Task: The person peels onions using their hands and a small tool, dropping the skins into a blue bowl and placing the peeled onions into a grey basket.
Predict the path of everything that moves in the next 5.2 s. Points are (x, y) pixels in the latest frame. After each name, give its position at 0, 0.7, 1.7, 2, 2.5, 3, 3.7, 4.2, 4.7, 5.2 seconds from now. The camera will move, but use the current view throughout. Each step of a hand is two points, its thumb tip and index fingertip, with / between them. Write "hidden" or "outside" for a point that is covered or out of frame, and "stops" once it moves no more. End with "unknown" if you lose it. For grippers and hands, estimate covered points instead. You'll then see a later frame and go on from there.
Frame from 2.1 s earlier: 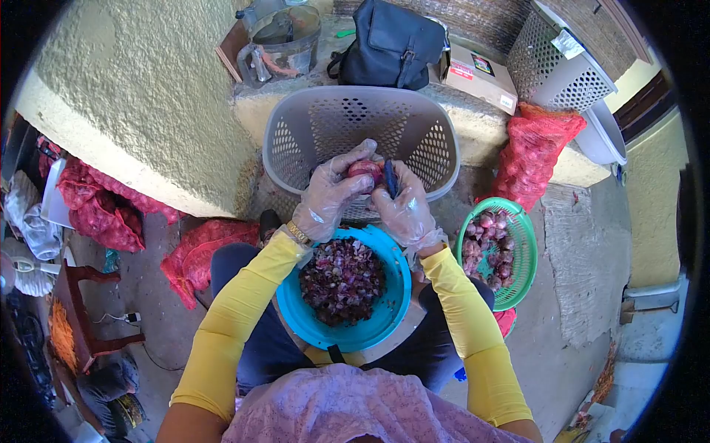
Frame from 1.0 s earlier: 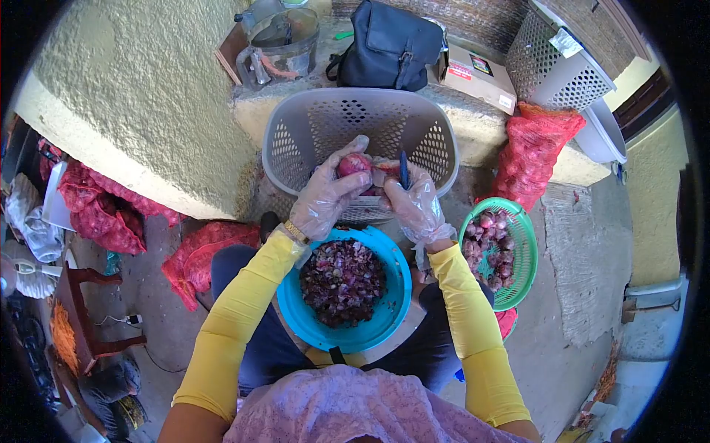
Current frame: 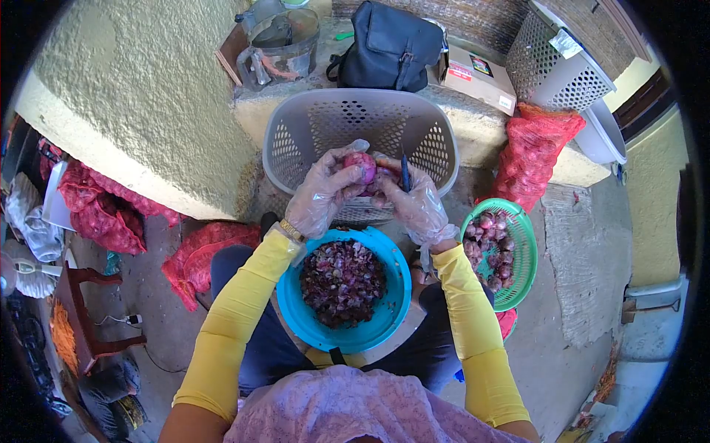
red onion: (359, 168) (363, 172) (334, 150) (335, 152) (338, 154) (336, 155) (357, 175) (357, 173) (357, 177) (362, 181)
small blue-handled knife: (405, 173) (404, 172) (386, 199) (375, 231) (366, 255) (367, 254) (401, 175) (409, 172) (396, 179) (407, 171)
left hand: (357, 169)/(358, 149) (357, 165)/(364, 153) (320, 142)/(335, 131) (316, 140)/(337, 136) (323, 142)/(343, 140) (317, 141)/(341, 140) (344, 162)/(360, 166) (346, 160)/(366, 161) (348, 163)/(361, 169) (354, 168)/(367, 167)
right hand: (380, 172)/(373, 158) (380, 181)/(374, 166) (363, 234)/(362, 219) (365, 259)/(357, 251) (366, 285)/(348, 270) (368, 279)/(358, 270) (374, 179)/(377, 172) (380, 175)/(382, 169) (377, 187)/(379, 176) (385, 177)/(385, 169)

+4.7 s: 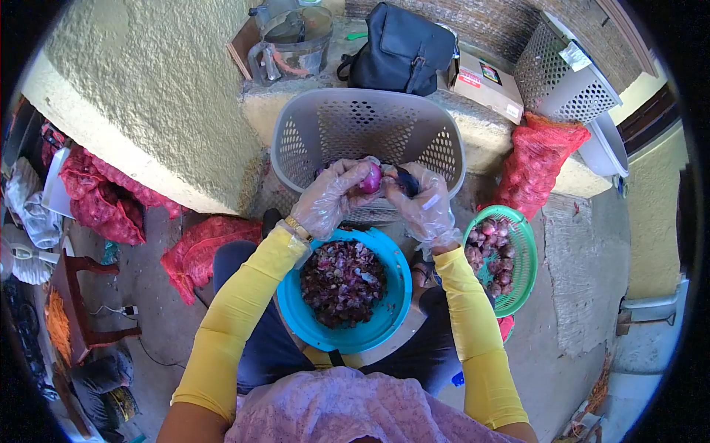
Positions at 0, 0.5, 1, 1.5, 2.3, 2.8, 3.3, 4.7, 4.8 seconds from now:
small blue-handled knife: (406, 182) (418, 174) (408, 184) (397, 161) (381, 187) (384, 186) (382, 190) (403, 177) (409, 177)
left hand: (359, 164)/(371, 169) (366, 168)/(378, 169) (354, 161)/(370, 165) (348, 151)/(366, 157) (346, 153)/(360, 162) (346, 153)/(362, 161) (346, 152)/(362, 162) (353, 161)/(372, 162) (353, 162)/(372, 165)
right hand: (387, 189)/(390, 178) (396, 179)/(396, 172) (387, 190)/(386, 172) (394, 169)/(393, 157) (379, 199)/(372, 162) (381, 194)/(373, 162) (379, 205)/(371, 163) (388, 185)/(388, 159) (383, 193)/(388, 162)

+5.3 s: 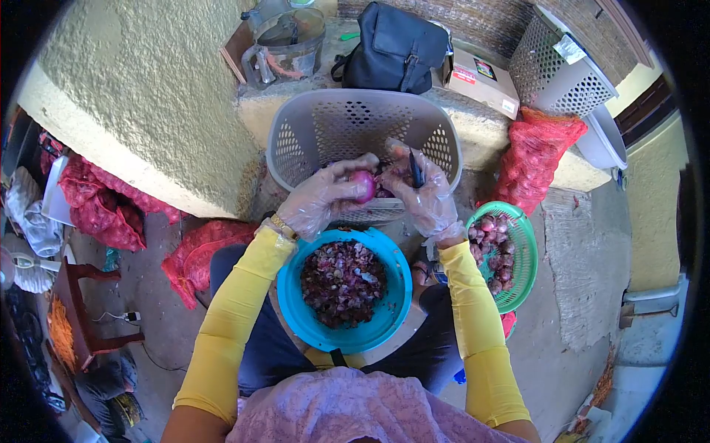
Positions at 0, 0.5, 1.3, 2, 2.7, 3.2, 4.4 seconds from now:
red onion: (362, 186) (360, 189) (344, 178) (362, 188) (357, 180) (346, 162) hidden
small blue-handled knife: (415, 169) (434, 163) (403, 216) (421, 185) (406, 199) (378, 233) (382, 228)
left hand: (363, 183)/(369, 161) (361, 216)/(369, 150) (347, 194)/(357, 156) (351, 186)/(370, 170) (346, 173)/(368, 161) (330, 147)/(356, 146) (330, 150)/(348, 152)
right hand: (386, 179)/(389, 151) (403, 171)/(408, 144) (379, 245)/(368, 211) (383, 194)/(390, 179) (379, 209)/(385, 206) (363, 260)/(352, 239) (391, 239)/(394, 231)

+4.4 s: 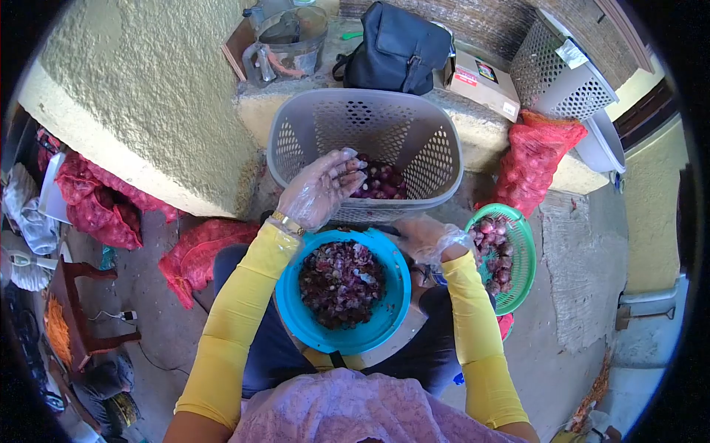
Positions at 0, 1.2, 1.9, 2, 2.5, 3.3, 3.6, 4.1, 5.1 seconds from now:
small blue-handled knife: (383, 229) (497, 232) (500, 239) (502, 242) hidden hidden hidden (481, 211) (403, 189)
red onion: hidden hidden hidden hidden hidden hidden hidden (453, 218) (362, 184)
left hand: (334, 151)/(351, 153) (340, 156)/(358, 155) (342, 156)/(357, 156) (344, 157)/(360, 157) (344, 157)/(361, 158) (345, 160)/(360, 160) (345, 158)/(361, 158) (375, 180)/(381, 164) (371, 205)/(374, 159)
right hand: (392, 241)/(395, 233) (485, 245)/(484, 234) (482, 247)/(487, 244) (488, 243)/(498, 242) (496, 262)/(506, 256) (487, 273)/(490, 265) (479, 271)/(487, 264) (459, 217)/(453, 210) (406, 179)/(388, 192)

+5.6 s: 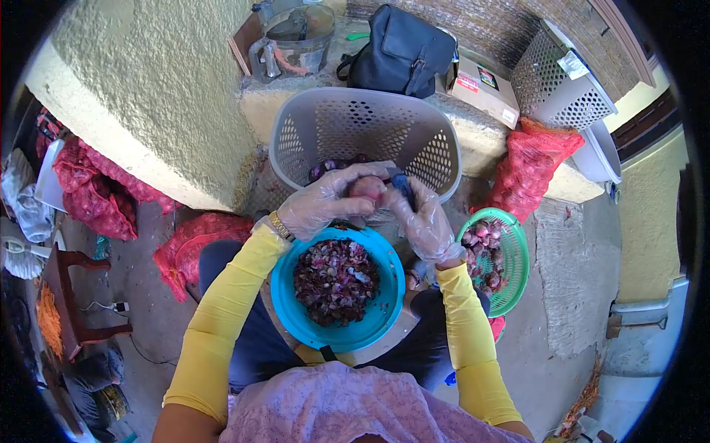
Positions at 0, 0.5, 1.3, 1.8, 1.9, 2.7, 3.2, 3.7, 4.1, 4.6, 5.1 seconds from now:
small blue-handled knife: (402, 186) (393, 199) (381, 209) (378, 216) (376, 215) (375, 211) (377, 204) (374, 205) (373, 201) (388, 210) (378, 215)
red onion: (367, 193) (368, 199) (359, 210) (355, 219) (355, 218) (356, 210) (357, 202) (354, 199) (352, 192) stops
left hand: (377, 206)/(386, 167) (356, 164)/(389, 180) (370, 183)/(379, 203) (377, 192)/(386, 202) (376, 191)/(384, 200) (373, 185)/(382, 212) (354, 167)/(369, 185) (352, 168)/(368, 186) (350, 162)/(365, 184) (361, 190)/(361, 176) (357, 211)/(363, 184)
right hand: (385, 198)/(387, 192) (370, 210)/(371, 183) (358, 230)/(381, 207) (355, 242)/(375, 213) (353, 240)/(375, 213) (356, 226)/(367, 213) (352, 209)/(363, 206) (350, 220)/(359, 192) (353, 211)/(362, 196) (381, 226)/(379, 197) (378, 243)/(389, 206)

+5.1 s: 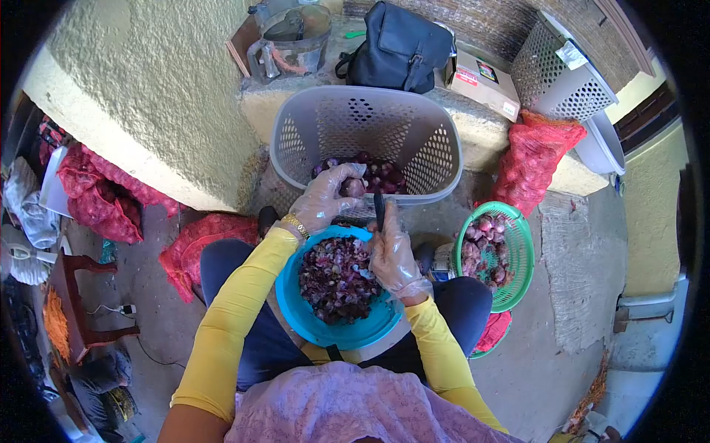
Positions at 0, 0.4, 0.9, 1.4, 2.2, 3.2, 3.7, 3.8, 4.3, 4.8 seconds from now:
small blue-handled knife: (378, 210) (369, 209) (367, 208) (363, 202) (362, 202) (383, 207) (371, 218) (370, 215) (381, 167) (376, 151)
red onion: (352, 187) (347, 190) (348, 190) (348, 194) (346, 193) (341, 206) (326, 174) (325, 172) (321, 163) (341, 157)
left hand: (357, 207)/(362, 180) (354, 207)/(355, 179) (357, 209)/(358, 179) (352, 212)/(362, 182) (353, 211)/(349, 196) (342, 201)/(351, 185) (308, 160)/(327, 157) (307, 159)/(328, 160) (302, 139)/(330, 149) (322, 136)/(353, 138)
right hand: (379, 239)/(390, 201) (372, 237)/(381, 206) (370, 232)/(378, 201) (353, 242)/(374, 202) (350, 240)/(371, 207) (350, 224)/(361, 208) (354, 246)/(358, 240) (360, 233)/(359, 234) (382, 176)/(369, 176) (377, 165)/(373, 167)

